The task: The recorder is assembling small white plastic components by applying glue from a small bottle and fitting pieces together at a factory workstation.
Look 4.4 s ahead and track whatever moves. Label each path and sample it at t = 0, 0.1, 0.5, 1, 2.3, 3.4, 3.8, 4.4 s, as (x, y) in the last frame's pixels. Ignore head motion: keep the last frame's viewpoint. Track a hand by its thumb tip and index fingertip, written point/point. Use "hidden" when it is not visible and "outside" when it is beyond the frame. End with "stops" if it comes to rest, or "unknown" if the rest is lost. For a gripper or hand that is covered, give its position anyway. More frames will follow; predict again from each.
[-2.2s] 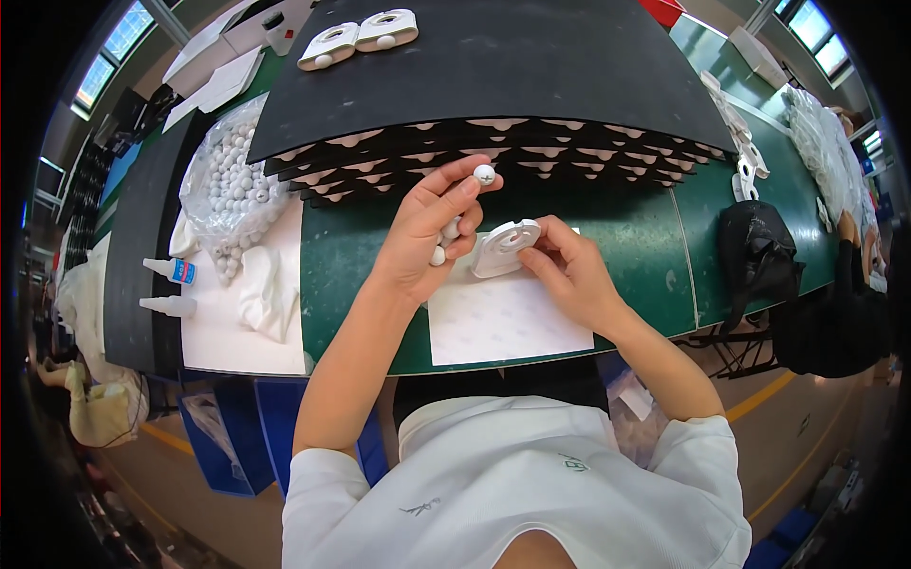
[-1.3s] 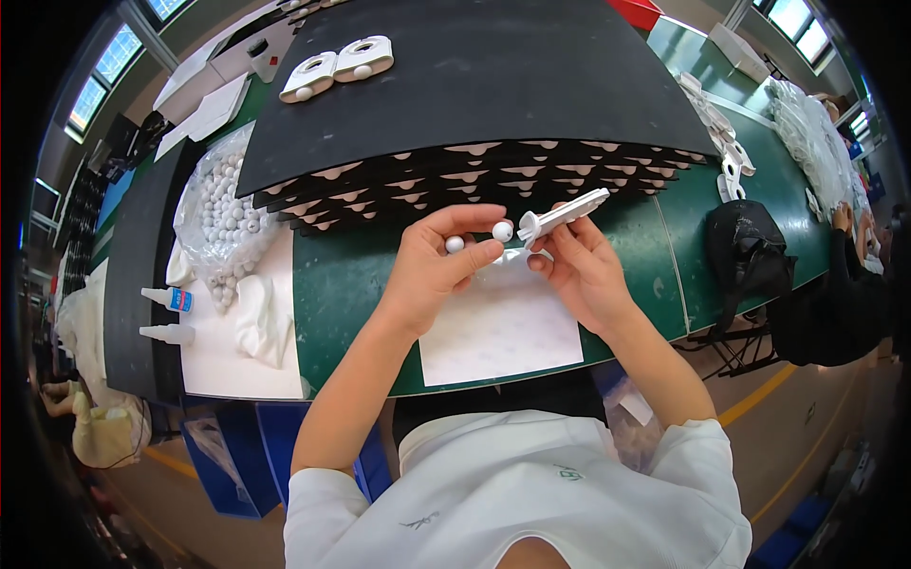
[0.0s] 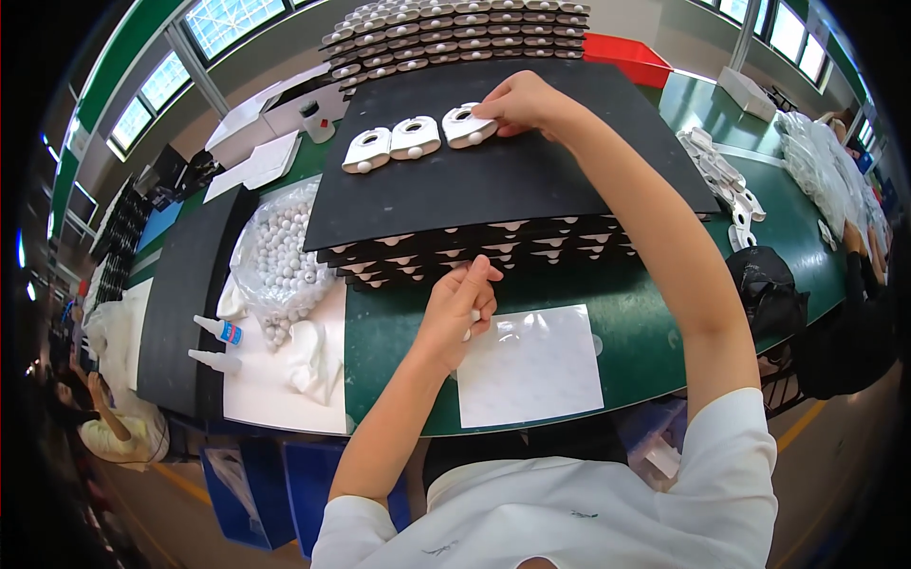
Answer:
white plastic plate with round hole: (742, 236) (742, 236) (734, 234) (725, 232) (652, 304) (524, 326) (524, 326) (581, 278)
left hand: (484, 256)/(496, 280) (484, 255)/(498, 280) (482, 278)/(488, 268) (480, 295)/(483, 269) (494, 273)/(497, 258) (495, 273)/(504, 256) (494, 270)/(504, 254) (527, 304)/(522, 280)
right hand: (475, 111)/(483, 113) (472, 115)/(482, 117) (645, 102)/(645, 93) (717, 231)/(740, 235) (668, 346)/(677, 334) (550, 328)/(549, 320) (550, 330)/(548, 319) (587, 290)/(575, 272)

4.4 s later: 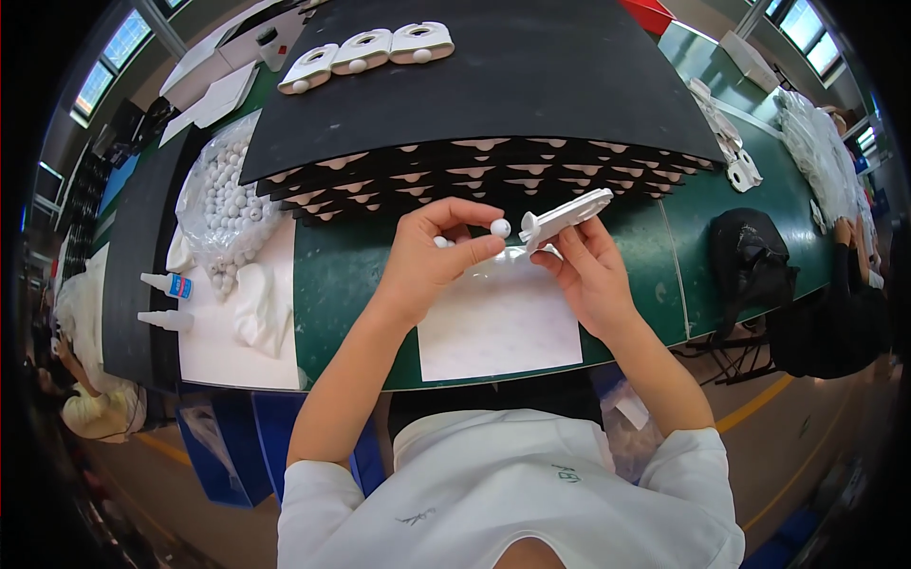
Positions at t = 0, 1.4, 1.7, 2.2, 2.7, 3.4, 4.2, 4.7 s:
white plastic plate with round hole: (565, 215) (483, 34) (471, 41) stops
handful of small white balls: (443, 243) (433, 266) (437, 268) (422, 267) (415, 260) (397, 255) (417, 267) (417, 274)
pile of white plastic plates: (716, 121) (716, 121) (716, 121) (716, 121) (720, 113) (692, 126) (705, 150) (758, 149)
left hand: (497, 241)/(493, 213) (453, 220)/(468, 199) (456, 213)/(467, 204) (425, 197)/(448, 219) (411, 196)/(435, 216) (378, 206)/(406, 234) (411, 227)/(428, 247) (432, 219)/(447, 242)
right hand: (570, 229)/(556, 208) (501, 25)/(498, 24) (536, 5)/(531, 3) (725, 130)/(745, 120) (707, 134)/(719, 131) (679, 83)/(703, 80) (678, 121)/(693, 123) (754, 136)/(757, 149)

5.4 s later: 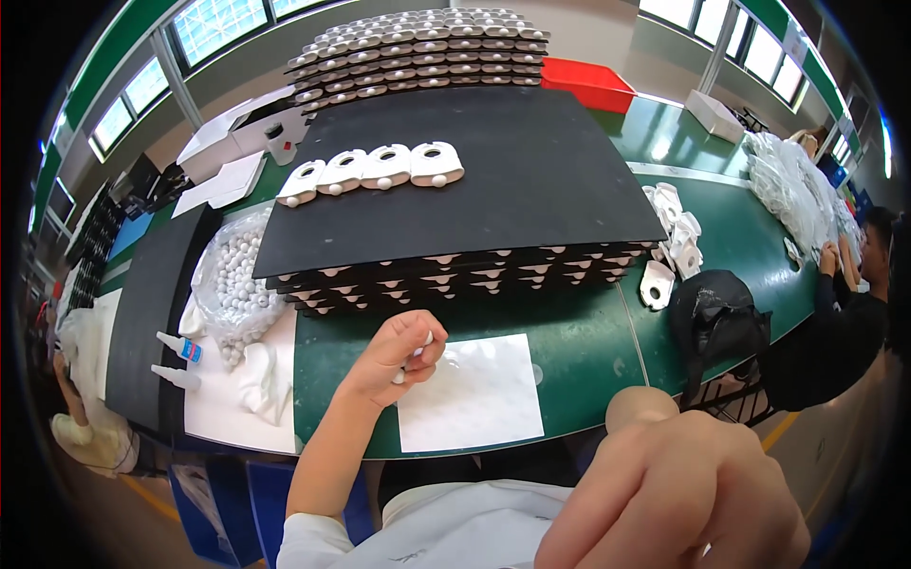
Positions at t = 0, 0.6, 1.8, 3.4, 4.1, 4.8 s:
white plastic plate with round hole: (656, 284) (656, 284) (656, 284) (656, 284) (635, 301) (547, 313)
left hand: (419, 320)/(438, 337) (426, 322)/(440, 340) (429, 322)/(442, 340) (420, 323)/(436, 337) (423, 311)/(427, 313) (425, 310)/(435, 291)

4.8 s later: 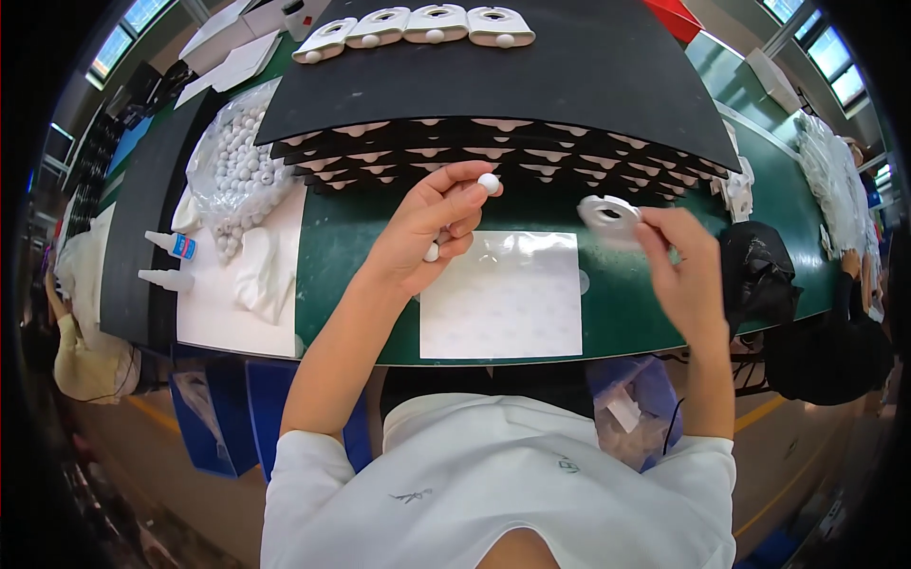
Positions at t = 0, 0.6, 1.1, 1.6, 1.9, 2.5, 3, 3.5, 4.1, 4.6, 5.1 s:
white plastic plate with round hole: (612, 219) (506, 248) (497, 261) (586, 201) (577, 201) (561, 204) (591, 10) (572, 35) stops
white plastic plate with round hole: hidden hidden hidden hidden hidden hidden hidden hidden (742, 190) (810, 201) (515, 231)
handful of small white balls: (433, 249) (433, 242) (435, 241) (468, 219) (468, 225) (462, 227) (435, 235) (431, 235) (434, 241) stops
left hand: (477, 189)/(489, 168) (466, 171)/(485, 162) (471, 177)/(486, 155) (512, 220)/(517, 191) (515, 238)/(519, 209) (524, 258)/(500, 190) (462, 184)/(477, 168) (458, 185)/(467, 169) (460, 210)/(471, 175) (454, 163)/(480, 187) (476, 178)/(482, 159)
right hand: (645, 229)/(644, 218) (529, 255)/(525, 244) (525, 261)/(521, 250) (586, 212)/(570, 195) (579, 214)/(563, 196) (578, 227)/(567, 199) (616, 21)/(613, 6) (633, 20)/(625, 15) (742, 212)/(750, 196) (817, 219)/(809, 190) (540, 246)/(537, 211)

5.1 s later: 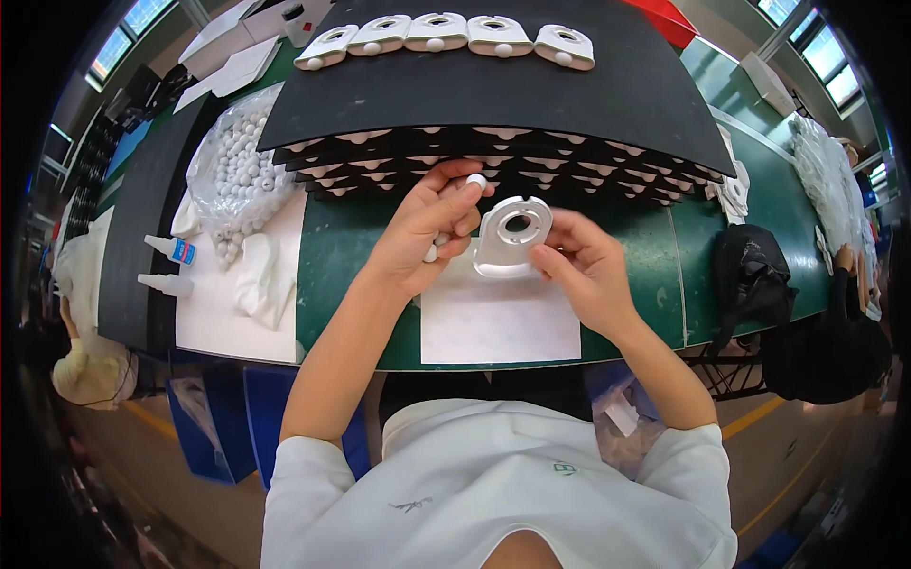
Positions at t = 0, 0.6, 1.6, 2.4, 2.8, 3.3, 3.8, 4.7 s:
white plastic plate with round hole: (511, 238) (504, 253) (577, 209) (562, 261) (644, 61) (602, 53) stops
white plastic plate with round hole: hidden hidden hidden hidden hidden hidden (722, 191) (650, 269)
handful of small white balls: (434, 249) (435, 248) (449, 272) (431, 245) (423, 233) (437, 222) (434, 224) (442, 223)
left hand: (472, 185)/(477, 166) (469, 182)/(483, 168) (507, 223)/(514, 215) (517, 269)/(506, 253) (428, 178)/(438, 184) (435, 203)/(444, 183) (434, 177)/(446, 194) (448, 170)/(467, 188)
right hand: (536, 252)/(532, 217) (522, 260)/(520, 253) (575, 218)/(564, 202) (564, 255)/(572, 230) (657, 52)/(653, 44) (655, 39)/(652, 49) (716, 207)/(730, 200) (652, 279)/(653, 262)

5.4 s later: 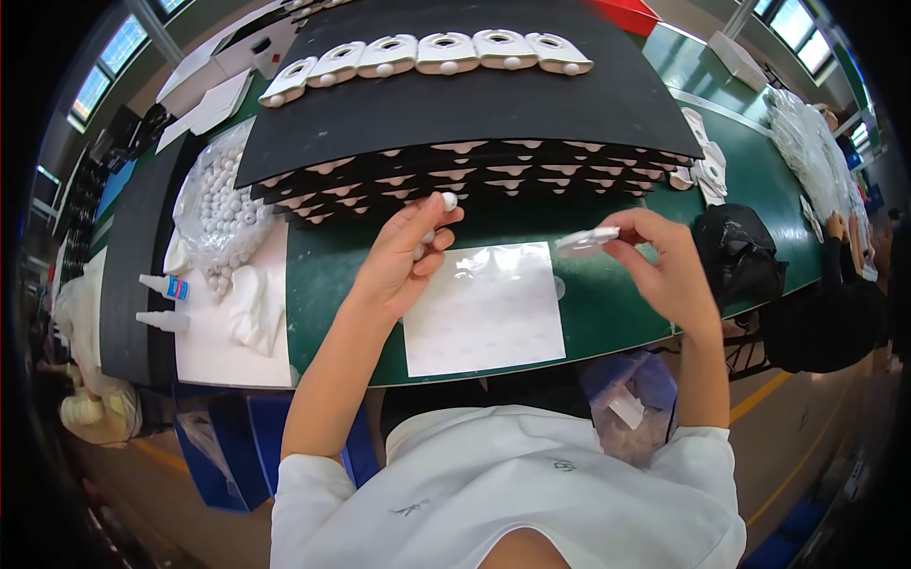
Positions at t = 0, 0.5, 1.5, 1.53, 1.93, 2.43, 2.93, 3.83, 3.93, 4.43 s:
white plastic plate with round hole: (588, 238) (480, 259) (544, 212) (544, 212) (539, 216) (520, 210) (545, 206) (538, 228) (581, 109) (615, 65)
handful of small white balls: (423, 245) (417, 247) (437, 238) (438, 239) (438, 241) (443, 249) (434, 241) stops
left hand: (438, 195)/(448, 204) (445, 196)/(452, 194) (475, 228)/(474, 212) (478, 233)/(476, 214) (487, 257)/(481, 228) (502, 274)/(487, 250) (477, 228)/(474, 200) (462, 216)/(476, 232) (425, 192)/(459, 212) (443, 215)/(453, 207)
right hand: (613, 253)/(604, 231) (501, 265)/(495, 253) (546, 224)/(535, 207) (547, 222)/(534, 207) (546, 223)/(530, 206) (538, 228)/(526, 209) (572, 200)/(565, 169) (562, 189)/(547, 166) (614, 95)/(599, 67) (637, 58)/(632, 56)

